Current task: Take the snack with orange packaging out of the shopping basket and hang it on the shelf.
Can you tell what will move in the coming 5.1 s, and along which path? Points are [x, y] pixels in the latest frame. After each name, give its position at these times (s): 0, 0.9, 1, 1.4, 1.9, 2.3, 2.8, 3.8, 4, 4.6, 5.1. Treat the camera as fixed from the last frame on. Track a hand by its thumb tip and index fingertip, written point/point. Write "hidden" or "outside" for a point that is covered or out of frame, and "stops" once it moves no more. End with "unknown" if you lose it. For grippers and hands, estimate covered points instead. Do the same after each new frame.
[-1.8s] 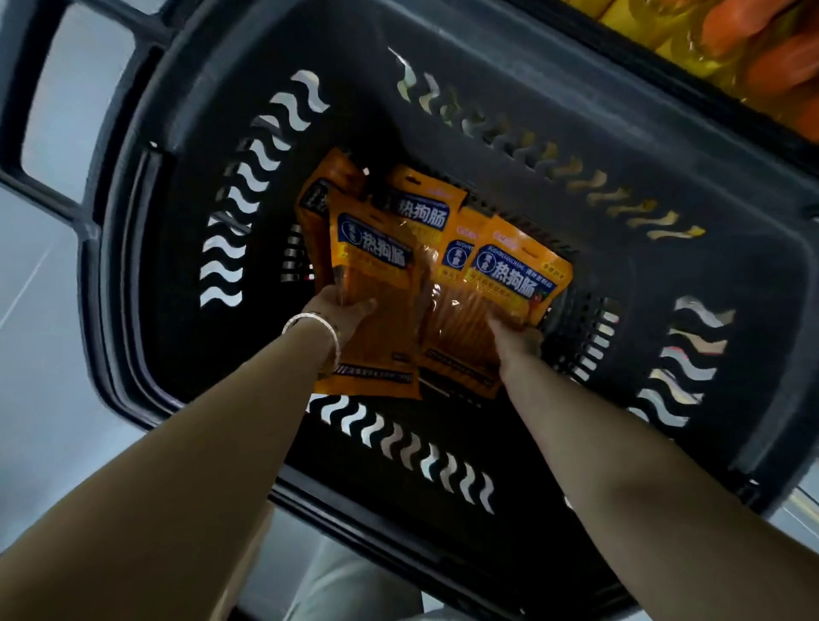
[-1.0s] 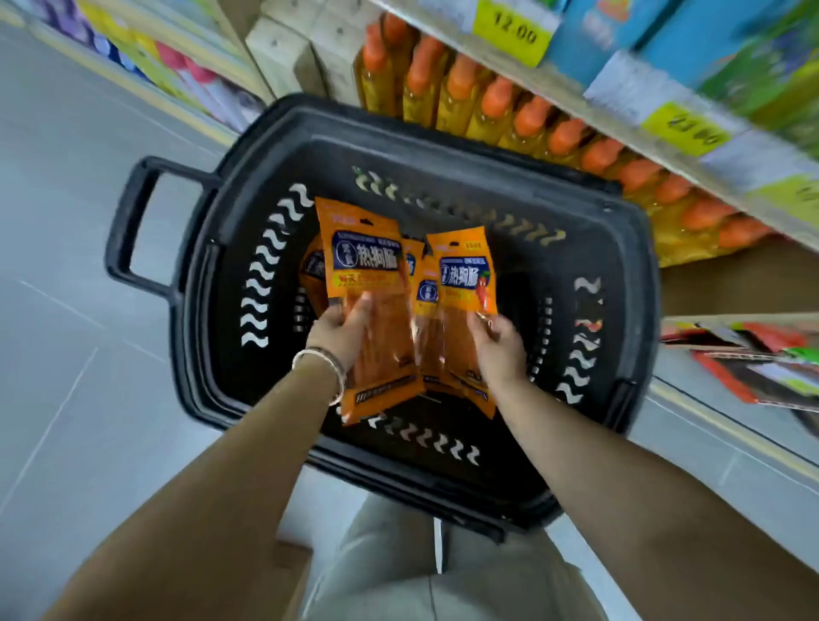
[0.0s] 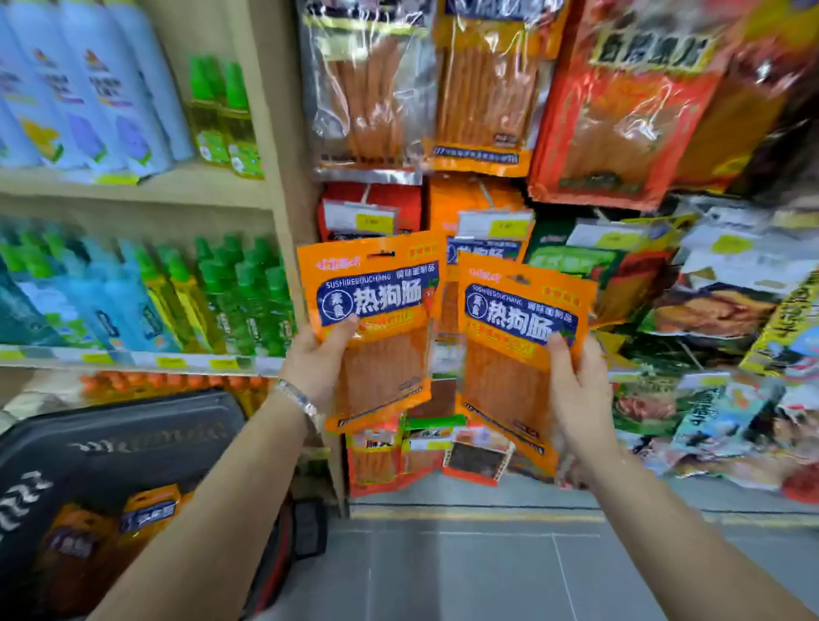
orange hot dog snack pack: [375, 330] [406, 100] [408, 93] [433, 104] [520, 87] [509, 80] [494, 74] hidden hidden hidden hidden
orange hot dog snack pack: [518, 359] [513, 77] [508, 78] [531, 63] hidden hidden hidden hidden hidden hidden hidden
left hand: [358, 310]/[355, 323] [379, 25]/[372, 26] [382, 18]/[374, 20] [408, 30]/[400, 31] outside [516, 2]/outside [477, 168]/[471, 90] outside outside outside [73, 555]/[84, 553]
right hand: [551, 335]/[545, 322] outside outside [573, 16]/[594, 15] outside outside [500, 134]/[521, 62] outside/[443, 613] outside [128, 585]/[119, 590] [175, 544]/[196, 543]

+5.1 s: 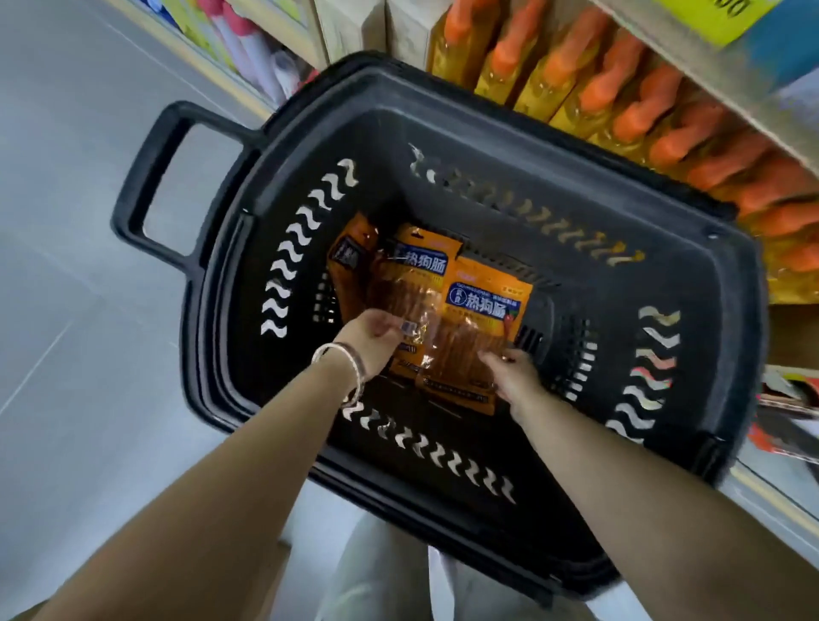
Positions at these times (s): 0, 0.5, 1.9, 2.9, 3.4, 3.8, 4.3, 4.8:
orange hot dog snack pack: [412, 294] [411, 296] [370, 320] hidden hidden hidden hidden hidden
left hand: [398, 329]/[404, 326] [394, 325]/[393, 320] [371, 307]/[370, 303] unknown
right hand: [477, 350]/[489, 354] [464, 346]/[511, 360] [463, 326]/[480, 327] unknown

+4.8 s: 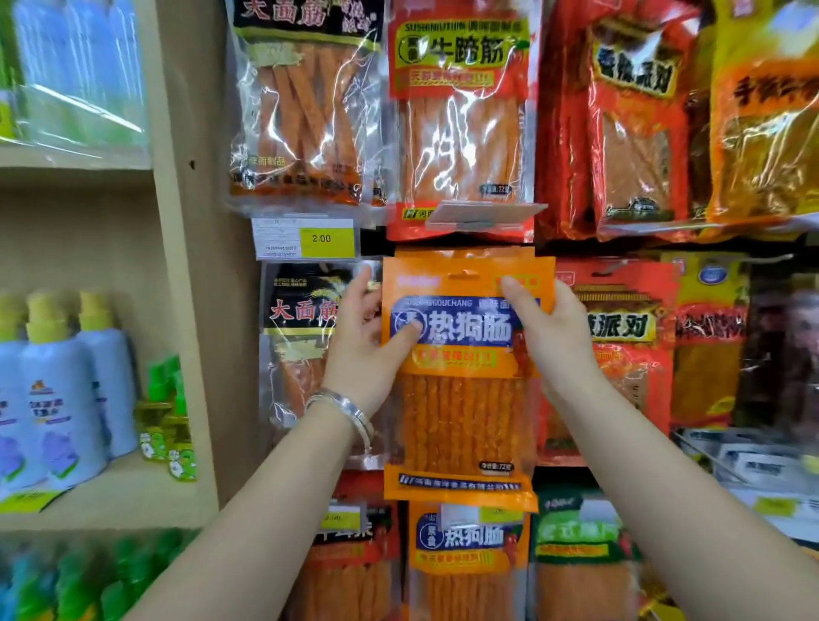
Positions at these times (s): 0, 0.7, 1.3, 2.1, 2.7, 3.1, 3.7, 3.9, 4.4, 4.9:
orange hot dog snack pack: [466, 382] [464, 355] [452, 352] hidden hidden hidden hidden hidden hidden hidden
left hand: [419, 324]/[383, 269] [452, 392]/[443, 330] [436, 409]/[440, 342] outside unknown
right hand: [505, 275]/[503, 284] [493, 339]/[526, 287] [465, 401]/[491, 327] outside outside outside outside outside outside outside

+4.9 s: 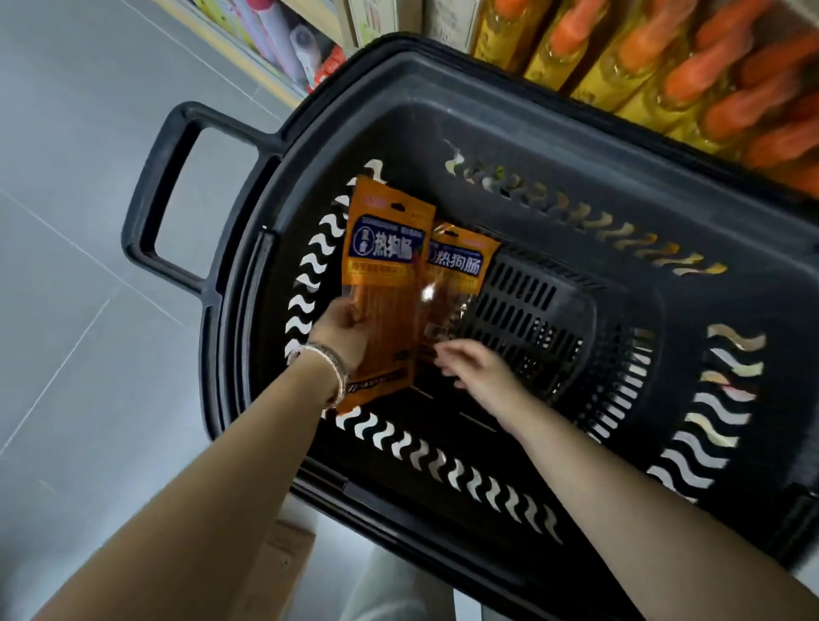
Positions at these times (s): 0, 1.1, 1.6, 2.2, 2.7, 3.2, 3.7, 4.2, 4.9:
orange hot dog snack pack: [381, 294] [451, 301] [670, 338] hidden hidden hidden hidden hidden hidden
orange hot dog snack pack: [450, 292] [491, 308] [782, 429] hidden hidden hidden hidden hidden hidden
left hand: [372, 319]/[370, 308] [460, 326]/[460, 312] outside unknown
right hand: [431, 351]/[428, 347] [485, 346]/[481, 320] outside unknown

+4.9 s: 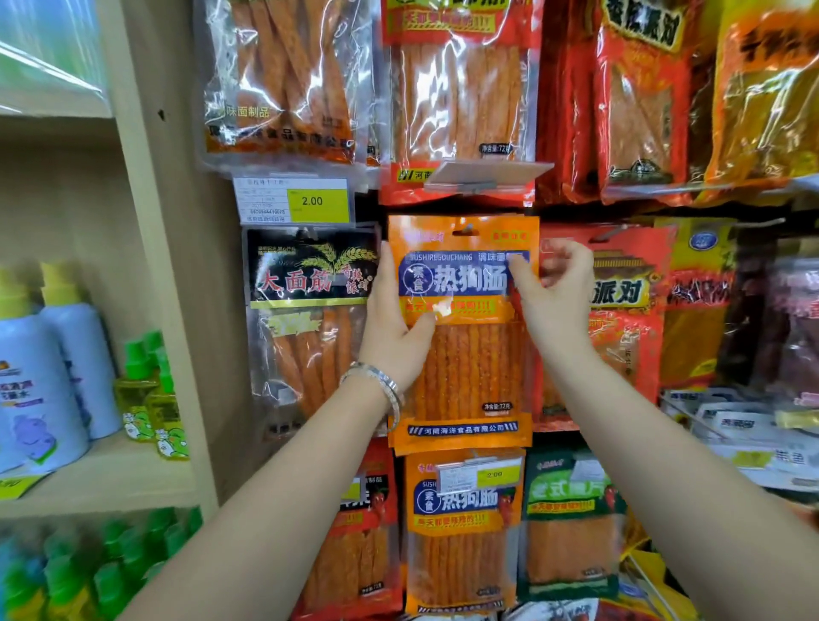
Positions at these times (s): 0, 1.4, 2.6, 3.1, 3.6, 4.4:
red spicy snack pack: [604, 327] [604, 327] [636, 337] [631, 328] [638, 325] [638, 325]
yellow snack pack with red band: [697, 305] [697, 305] [697, 305] [697, 305] [697, 305] [718, 316]
left hand: [430, 304]/[385, 238] [473, 392]/[508, 358] [554, 334]/[521, 291] [561, 350]/[538, 311] [685, 355]/[684, 317] [688, 322]/[657, 280]
right hand: [514, 255]/[537, 249] [569, 339]/[586, 307] [655, 272]/[662, 266] [626, 335]/[639, 294] [706, 316]/[726, 297] [739, 289]/[738, 279]

